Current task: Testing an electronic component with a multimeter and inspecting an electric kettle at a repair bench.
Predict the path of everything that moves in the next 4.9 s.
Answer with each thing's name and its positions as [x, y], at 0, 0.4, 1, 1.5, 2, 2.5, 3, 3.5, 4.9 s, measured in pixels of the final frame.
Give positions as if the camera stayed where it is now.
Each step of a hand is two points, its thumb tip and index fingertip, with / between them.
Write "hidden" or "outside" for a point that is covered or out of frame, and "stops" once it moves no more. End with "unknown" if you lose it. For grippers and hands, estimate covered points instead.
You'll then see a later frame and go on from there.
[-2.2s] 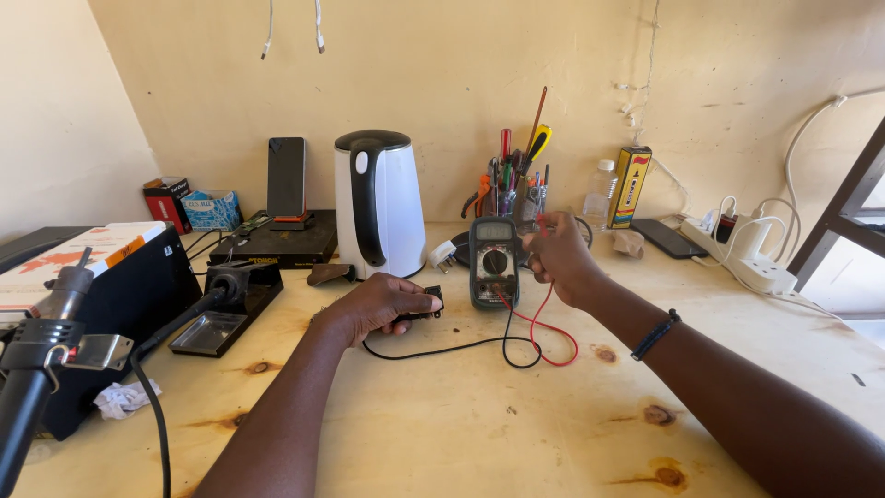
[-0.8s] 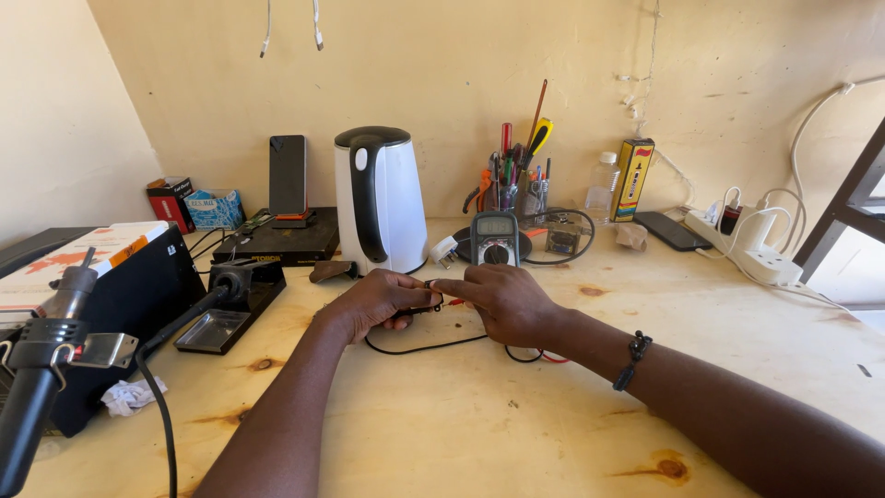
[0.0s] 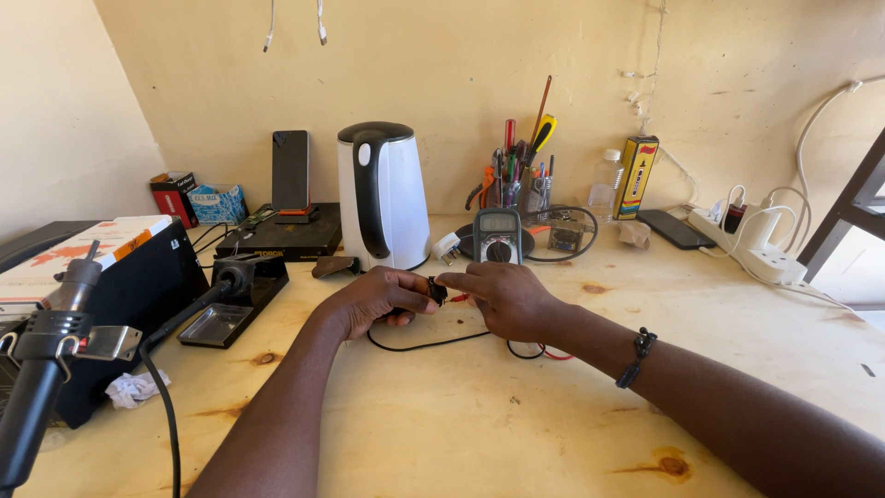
small black switch component: [436, 290] [436, 292] [432, 332] [432, 332] [442, 308] [458, 283] [467, 261] [467, 266] [458, 270]
red multimeter probe: [460, 297] [460, 297] [458, 308] [456, 308] [454, 299] [461, 295] [472, 249] [473, 250] [467, 265]
black multimeter probe: [398, 311] [403, 308] [405, 303] [399, 303] [405, 301] [413, 305] [416, 299] [416, 304] [423, 302]
left hand: [432, 314]/[438, 298] [427, 291]/[435, 290] [443, 284]/[445, 288] [430, 293]/[428, 298] [431, 281]/[437, 299] [450, 290]/[451, 290] [447, 275]/[454, 275] [450, 293]/[457, 277] [458, 285]/[457, 276]
right hand: [476, 292]/[440, 276] [476, 293]/[440, 276] [471, 306]/[440, 275] [451, 315]/[447, 309] [464, 296]/[458, 297] [457, 299]/[453, 271] [473, 273]/[463, 239] [476, 279]/[462, 245] [469, 285]/[454, 251]

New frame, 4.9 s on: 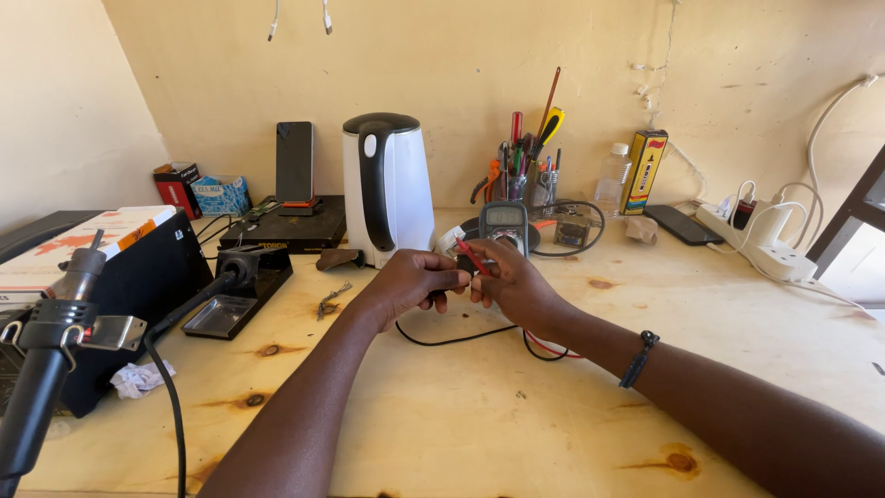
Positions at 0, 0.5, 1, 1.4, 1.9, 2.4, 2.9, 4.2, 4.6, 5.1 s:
small black switch component: [466, 264] [432, 268] [436, 271] [438, 272] [444, 281] [445, 278] stops
red multimeter probe: [474, 259] [466, 277] [467, 280] [465, 282] [465, 290] stops
black multimeter probe: [430, 296] [406, 291] [410, 291] [410, 293] [413, 299] stops
left hand: [465, 279]/[465, 270] [436, 277]/[435, 275] [440, 280]/[437, 277] [440, 282]/[438, 278] [443, 290]/[444, 281] [441, 298]/[445, 284] stops
right hand: [477, 279]/[461, 245] [473, 274]/[470, 275] [477, 275]/[470, 280] [474, 278]/[468, 281] [480, 284]/[446, 268] [482, 281]/[447, 264] [483, 282]/[447, 264] [485, 284]/[451, 267] [484, 283]/[451, 267] [485, 284]/[446, 284]

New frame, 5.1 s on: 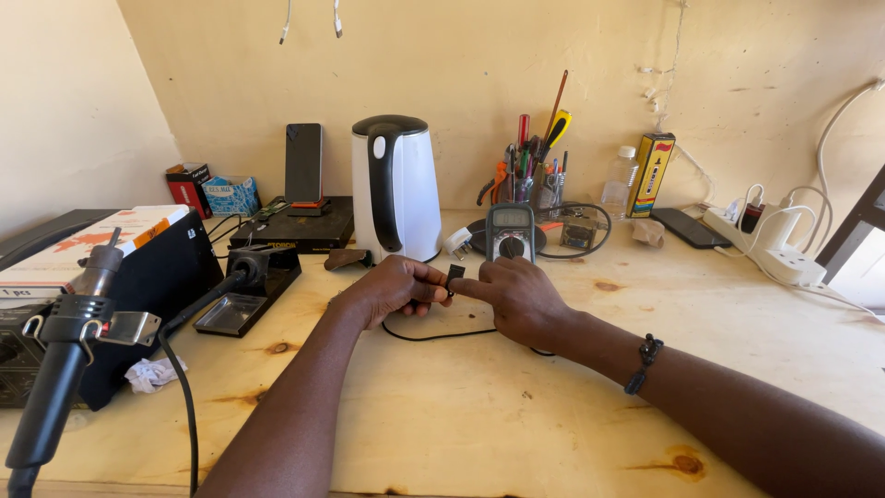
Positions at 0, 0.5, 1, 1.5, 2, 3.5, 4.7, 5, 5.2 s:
small black switch component: [455, 277] [454, 281] [453, 282] [453, 282] [453, 282] [457, 275] [458, 303] stops
red multimeter probe: [474, 291] [473, 292] [473, 291] [474, 291] [473, 292] [474, 283] [486, 250] [497, 242] [497, 244]
black multimeter probe: [415, 303] [415, 303] [414, 304] [414, 304] [413, 304] hidden [428, 274] stops
right hand: [491, 286]/[452, 285] [494, 286]/[458, 271] [493, 287]/[459, 270] [491, 287]/[460, 269] [492, 289]/[459, 270] [477, 285]/[478, 280] [518, 251]/[508, 249] [519, 245]/[516, 243] [513, 248]/[522, 248]

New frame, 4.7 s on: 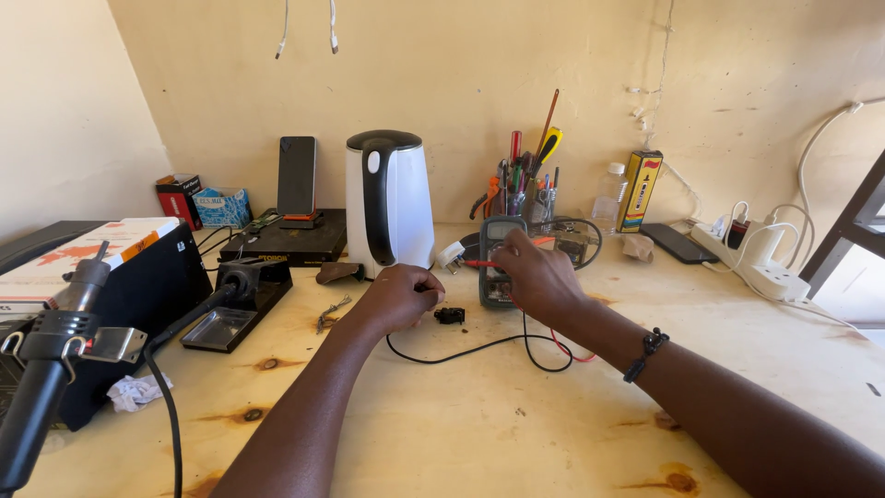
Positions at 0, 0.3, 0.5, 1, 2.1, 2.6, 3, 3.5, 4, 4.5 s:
red multimeter probe: [478, 263] [489, 255] [490, 257] [491, 259] [396, 325] [449, 319] stops
black multimeter probe: [420, 286] [422, 288] [422, 289] [423, 289] [390, 315] [390, 315] [390, 315] [409, 311] [430, 307] [451, 305]
left hand: [434, 295]/[442, 293] [435, 300]/[444, 297] [435, 299]/[443, 296] [439, 300]/[444, 297] [310, 289]/[299, 296] [341, 245]/[334, 265] [396, 230]/[388, 266] [436, 320]/[428, 308] [450, 346]/[446, 310] [441, 337]/[445, 326]
right hand: [510, 264]/[500, 261] [511, 258]/[508, 255] [505, 261]/[513, 260] [504, 259]/[512, 261] [446, 343]/[445, 341] [453, 343]/[455, 337] [493, 257]/[501, 265] [500, 260]/[514, 270] [510, 258]/[504, 259] [491, 277]/[486, 280]

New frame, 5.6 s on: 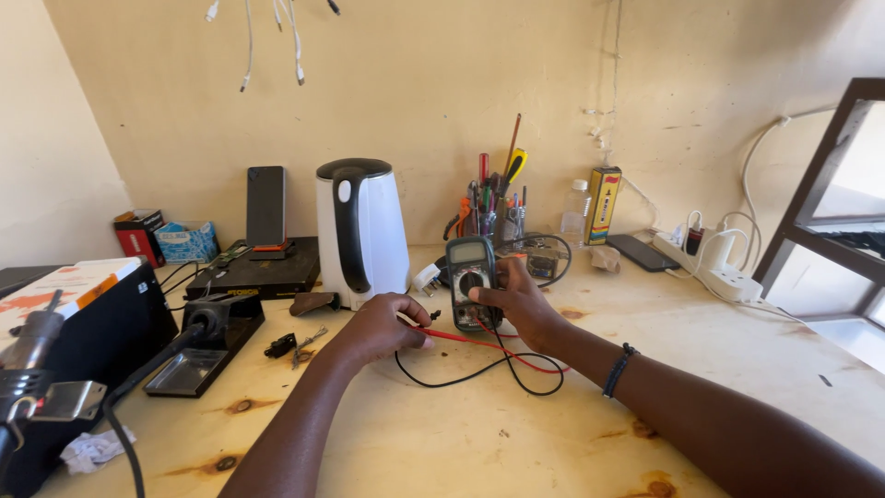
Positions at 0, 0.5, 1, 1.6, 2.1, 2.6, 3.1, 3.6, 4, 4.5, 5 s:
red multimeter probe: [442, 335] [782, 401] stops
black multimeter probe: [430, 317] [439, 337] [447, 357] [726, 363] stops
digital multimeter: [473, 282] [451, 298] [478, 288] [707, 328] [749, 348] [779, 351] [786, 340] stops
left hand: [425, 346]/[427, 327] [449, 300]/[439, 319] [473, 316]/[478, 324] [506, 356]/[509, 361] [514, 354]/[513, 363] [580, 360]/[579, 359] [594, 364]/[596, 356] [675, 385]/[691, 394] [496, 299]/[509, 294] [359, 256]/[323, 243] [365, 274]/[337, 258]
right hand: [464, 290]/[482, 269] [456, 287]/[462, 288] [468, 329]/[488, 264] [719, 350]/[731, 340] [680, 322]/[695, 319] [714, 320]/[738, 317] [639, 302]/[656, 291] [591, 278]/[592, 290] [638, 282]/[638, 282] [510, 264]/[512, 259] [501, 290]/[504, 281]

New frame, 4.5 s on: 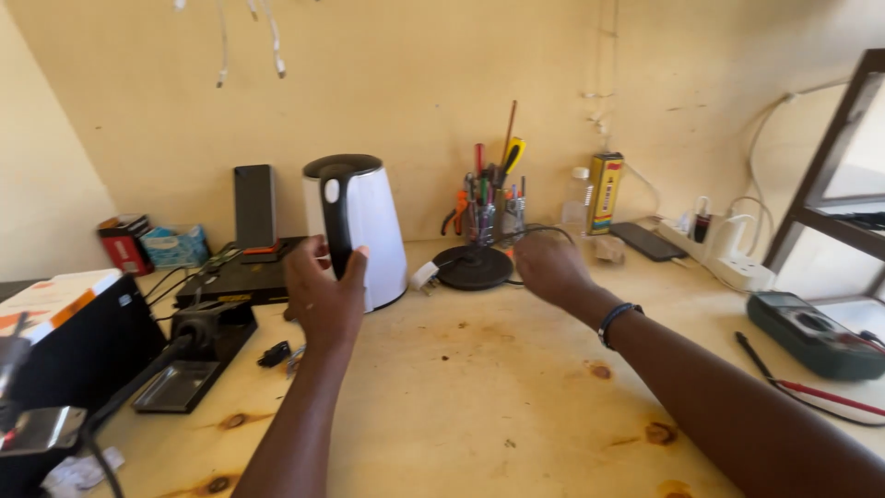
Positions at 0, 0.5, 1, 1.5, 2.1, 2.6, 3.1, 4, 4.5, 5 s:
white electric kettle: [354, 231] [352, 234] [358, 236] [384, 246] [407, 231] [412, 242] [390, 245] [417, 255] [424, 261] [424, 259]
round black kettle base: [472, 267] [472, 267] [477, 289] [475, 312] [504, 317] stops
left hand: [359, 253]/[321, 241] [366, 271]/[336, 256] [382, 276]/[356, 257] [427, 287]/[408, 278] [401, 297]/[405, 281] [435, 314]/[423, 295] [425, 322]/[412, 319] [403, 331]/[405, 325] [418, 338]/[422, 328] [413, 337]/[416, 333]
right hand: [516, 255]/[518, 250] [507, 283]/[510, 273] [463, 324]/[473, 319] [494, 342]/[496, 335] [471, 220]/[482, 204] [461, 282]/[465, 223] [437, 307]/[450, 268] [392, 281]/[407, 284] [387, 288]/[403, 295] [392, 284]/[410, 296]

